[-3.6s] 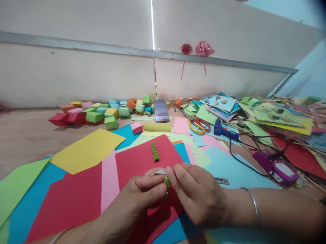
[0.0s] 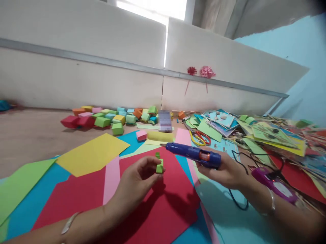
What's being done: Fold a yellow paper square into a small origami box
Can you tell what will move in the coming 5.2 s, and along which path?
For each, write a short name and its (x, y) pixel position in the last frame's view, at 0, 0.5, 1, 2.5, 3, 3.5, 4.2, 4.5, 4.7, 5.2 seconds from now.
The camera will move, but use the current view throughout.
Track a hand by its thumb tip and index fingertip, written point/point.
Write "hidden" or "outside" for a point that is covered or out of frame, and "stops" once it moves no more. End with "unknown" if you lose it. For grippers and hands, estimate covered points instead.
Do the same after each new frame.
small folded green paper strip: (159, 167) (160, 169) (161, 172) (166, 182) (174, 215) (173, 202) (164, 177) (164, 179) (164, 179) (163, 183)
blue hot glue gun: (196, 155) (200, 172) (193, 181) (227, 131) (226, 139) (225, 147) stops
pink origami box: (141, 136) (141, 136) (141, 136) (141, 136) (141, 136) (141, 136) (182, 182) (178, 179) (176, 182) (174, 183)
left hand: (164, 173)/(160, 166) (161, 172)/(161, 166) (159, 175)/(162, 171) (168, 187)/(168, 182) (169, 222)/(178, 215) (164, 212)/(175, 200) (163, 183)/(167, 176) (161, 181)/(167, 177) (159, 182)/(167, 178) (158, 186)/(168, 181)
right hand: (195, 168)/(196, 165) (193, 182)/(205, 182) (192, 185)/(200, 193) (231, 137)/(236, 134) (202, 146)/(202, 146) (148, 134)/(144, 133) (178, 179)/(177, 176) (176, 177)/(178, 174) (177, 181)/(175, 179) (173, 178)/(176, 179)

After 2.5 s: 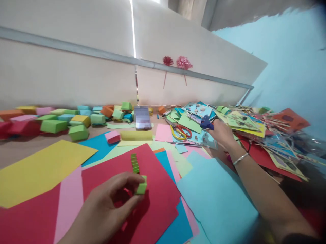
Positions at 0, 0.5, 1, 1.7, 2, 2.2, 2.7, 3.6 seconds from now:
small folded green paper strip: (142, 186) (154, 218) (154, 204) (143, 179) (143, 181) (144, 181) (144, 186) hidden
blue hot glue gun: (205, 123) (204, 130) (203, 138) stops
pink origami box: (113, 138) (113, 138) (113, 138) (159, 182) (155, 180) (153, 184) (152, 185) (150, 187)
left hand: (143, 191)/(144, 186) (146, 229)/(157, 218) (140, 220)/(153, 202) (137, 188)/(143, 180) (135, 186)/(142, 181) (134, 188)/(142, 182) (133, 192)/(145, 185) (136, 196)/(144, 171)
right hand: (208, 128)/(213, 125) (182, 140)/(182, 140) (119, 135)/(115, 134) (153, 181)/(153, 177) (153, 179)/(154, 175) (153, 182)/(151, 182) (150, 180)/(153, 181) (155, 180)/(153, 181)

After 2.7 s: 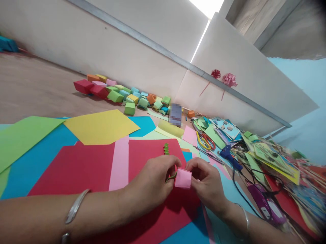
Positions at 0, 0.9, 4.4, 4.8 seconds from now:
small folded green paper strip: (173, 176) hidden (176, 199) (176, 199)
blue hot glue gun: (230, 157) (230, 157) (230, 153) (243, 142)
left hand: (168, 177)/(178, 175) (169, 181)/(179, 162) (161, 177)/(169, 163) (147, 102)/(145, 91)
right hand: (184, 173)/(187, 175) (185, 175)/(186, 175) (227, 157)/(230, 154) (240, 147)/(240, 150)

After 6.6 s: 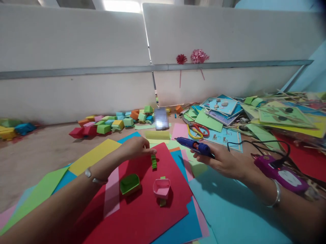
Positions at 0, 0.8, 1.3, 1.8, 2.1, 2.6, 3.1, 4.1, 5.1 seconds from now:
green accordion-folded paper strip: (154, 161) (162, 148) (164, 150) (162, 150) (163, 151) (163, 152) (164, 151) (170, 138) (163, 145)
blue hot glue gun: (196, 146) (209, 143) (204, 152) (202, 155) (204, 157) (204, 157) (208, 141) hidden (217, 151)
green origami box: (130, 184) (130, 184) (130, 184) (130, 184) (130, 184) (130, 184) (130, 184) (130, 184) (160, 145)
left hand: (155, 150)/(146, 154) (164, 150)/(164, 147) (157, 148)/(162, 148) (157, 146)/(161, 151) (157, 147)/(160, 152) (158, 148)/(161, 154) (158, 149)/(162, 149) (131, 197)/(131, 171) (162, 154)/(160, 140)
right hand: (195, 155)/(197, 156) (216, 151)/(207, 164) (210, 164)/(208, 175) (207, 168)/(204, 177) (210, 171)/(189, 171) (208, 174)/(198, 176) (215, 147)/(212, 147) (163, 141)/(170, 144) (171, 138)/(169, 145)

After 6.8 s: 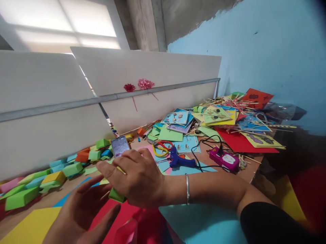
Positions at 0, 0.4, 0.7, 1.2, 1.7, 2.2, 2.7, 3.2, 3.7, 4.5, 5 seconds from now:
green accordion-folded paper strip: hidden hidden hidden hidden (109, 180) (118, 183) (123, 186) (123, 189) (124, 188) (108, 180) hidden
blue hot glue gun: (180, 160) (180, 160) (180, 160) (180, 160) (176, 157) (181, 137) (165, 176) (164, 179) (163, 181) (190, 143) (190, 143)
pink origami box: (126, 232) (126, 232) (126, 232) (126, 232) (126, 232) (126, 232) (126, 232) (126, 232) (126, 232) (127, 233) (132, 184)
green origami box: (117, 194) (111, 195) (116, 201) (93, 195) (110, 195) (114, 197) (111, 200) (113, 203) (112, 202) (98, 210) (99, 212)
left hand: (119, 200)/(104, 181) (114, 191)/(107, 181) (119, 197)/(128, 183) (100, 190)/(97, 172) (114, 189)/(110, 182) (120, 184)/(123, 184) (124, 184)/(123, 192) (128, 186)/(125, 196) (126, 187)/(124, 195) (109, 186)/(109, 172) (115, 195)/(118, 196)
right hand: (111, 176)/(100, 164) (107, 179)/(95, 168) (106, 192)/(99, 179) (168, 144)/(166, 137) (187, 158)/(184, 160) (178, 145)/(180, 143) (156, 191)/(168, 188) (159, 188)/(168, 189) (161, 187)/(169, 188) outside/(132, 223) (144, 183)/(135, 180)

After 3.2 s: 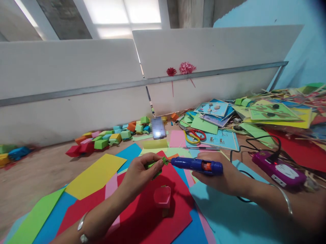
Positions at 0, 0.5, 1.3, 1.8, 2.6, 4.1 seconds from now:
green accordion-folded paper strip: (165, 161) (164, 160) (155, 149) hidden hidden hidden
blue hot glue gun: (199, 165) (196, 167) (227, 139) stops
pink origami box: (162, 197) (162, 197) (162, 195) (172, 159) (171, 173) hidden
green origami box: (154, 168) (154, 167) (146, 170) (147, 171) hidden hidden
left hand: (169, 159)/(164, 167) (168, 159)/(164, 166) (158, 154)/(155, 143) (161, 163)/(162, 164) (165, 175)/(169, 173) (164, 171)/(170, 155)
right hand: (195, 171)/(204, 176) (195, 171)/(204, 175) (163, 220)/(165, 190) (182, 162)/(175, 157) (173, 182)/(165, 173) (175, 183)/(165, 178)

